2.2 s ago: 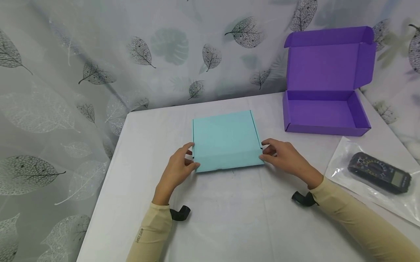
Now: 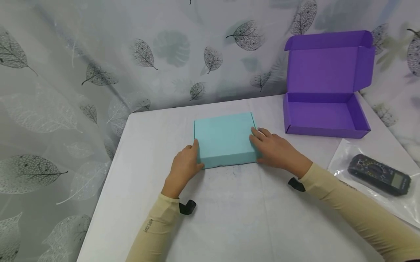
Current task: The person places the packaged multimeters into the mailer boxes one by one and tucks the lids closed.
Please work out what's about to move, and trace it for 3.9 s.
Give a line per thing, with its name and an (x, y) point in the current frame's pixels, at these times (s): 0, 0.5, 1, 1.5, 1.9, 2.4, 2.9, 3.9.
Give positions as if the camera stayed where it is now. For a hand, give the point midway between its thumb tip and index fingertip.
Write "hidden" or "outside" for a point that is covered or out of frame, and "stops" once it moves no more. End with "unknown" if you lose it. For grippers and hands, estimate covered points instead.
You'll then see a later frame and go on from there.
teal mailer box: (226, 140) (226, 140) (226, 139) (225, 138) (225, 138) (222, 138) (204, 135) (165, 134)
left hand: (201, 153) (202, 154) (202, 154) (201, 153) (201, 153) (199, 152) (179, 149) (190, 137)
right hand: (256, 150) (256, 148) (255, 146) (254, 145) (254, 145) (252, 144) (227, 143) (201, 140)

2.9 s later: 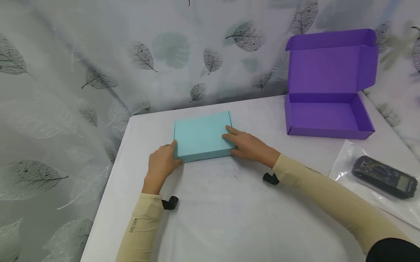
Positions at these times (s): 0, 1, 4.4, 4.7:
teal mailer box: (205, 137) (166, 137) stops
purple mailer box: (327, 92) (327, 92) (315, 99) (312, 103)
multimeter in plastic bag: (385, 178) (385, 178) hidden (371, 184)
left hand: (180, 151) (191, 139) (287, 136) (285, 137)
right hand: (229, 145) (202, 142) unknown

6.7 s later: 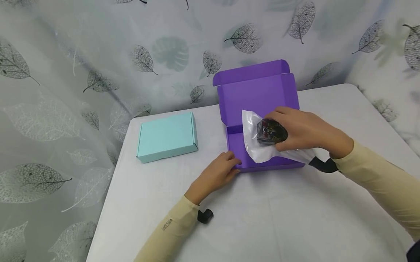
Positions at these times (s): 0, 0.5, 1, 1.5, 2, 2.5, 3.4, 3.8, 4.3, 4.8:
purple mailer box: (259, 119) (247, 120) stops
multimeter in plastic bag: (281, 135) (265, 135) (252, 133) (249, 136) (250, 142) (250, 146) stops
left hand: (242, 168) (233, 170) (231, 172) (231, 171) (231, 172) (227, 171) (212, 130) (213, 121) stops
right hand: (273, 133) (258, 131) (247, 131) (244, 134) (245, 143) (245, 147) (266, 107) (290, 89) (280, 99) (280, 100)

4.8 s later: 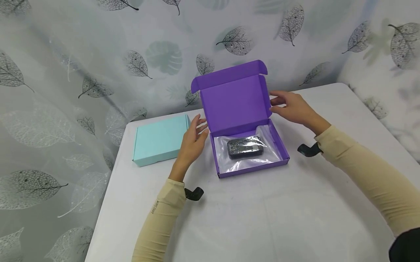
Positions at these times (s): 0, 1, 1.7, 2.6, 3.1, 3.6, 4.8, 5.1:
purple mailer box: (240, 122) (240, 123) (242, 126) (245, 134) (245, 136) (247, 138) (248, 142) (247, 142)
left hand: (206, 121) (207, 123) (209, 123) (211, 127) (210, 128) (209, 126) (209, 134) (207, 138)
right hand: (272, 101) (274, 94) (278, 95) (281, 107) (283, 113) (280, 111) (285, 124) (287, 130)

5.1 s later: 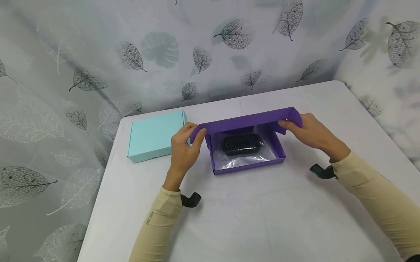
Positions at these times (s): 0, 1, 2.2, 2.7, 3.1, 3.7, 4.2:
left hand: (205, 134) (207, 136) (206, 151) (206, 157) (207, 160) (208, 163) (213, 165)
right hand: (285, 127) (281, 134) (285, 140) (285, 148) (284, 152) (283, 155) (284, 158)

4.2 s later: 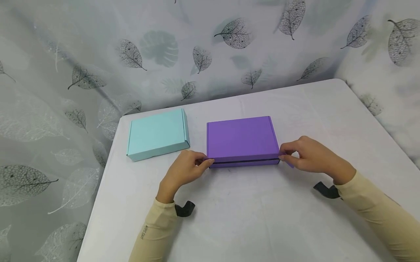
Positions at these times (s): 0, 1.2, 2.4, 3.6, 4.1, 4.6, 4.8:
right hand: (284, 160) (283, 165) (282, 170) (281, 168) (279, 161) (276, 153) (275, 154)

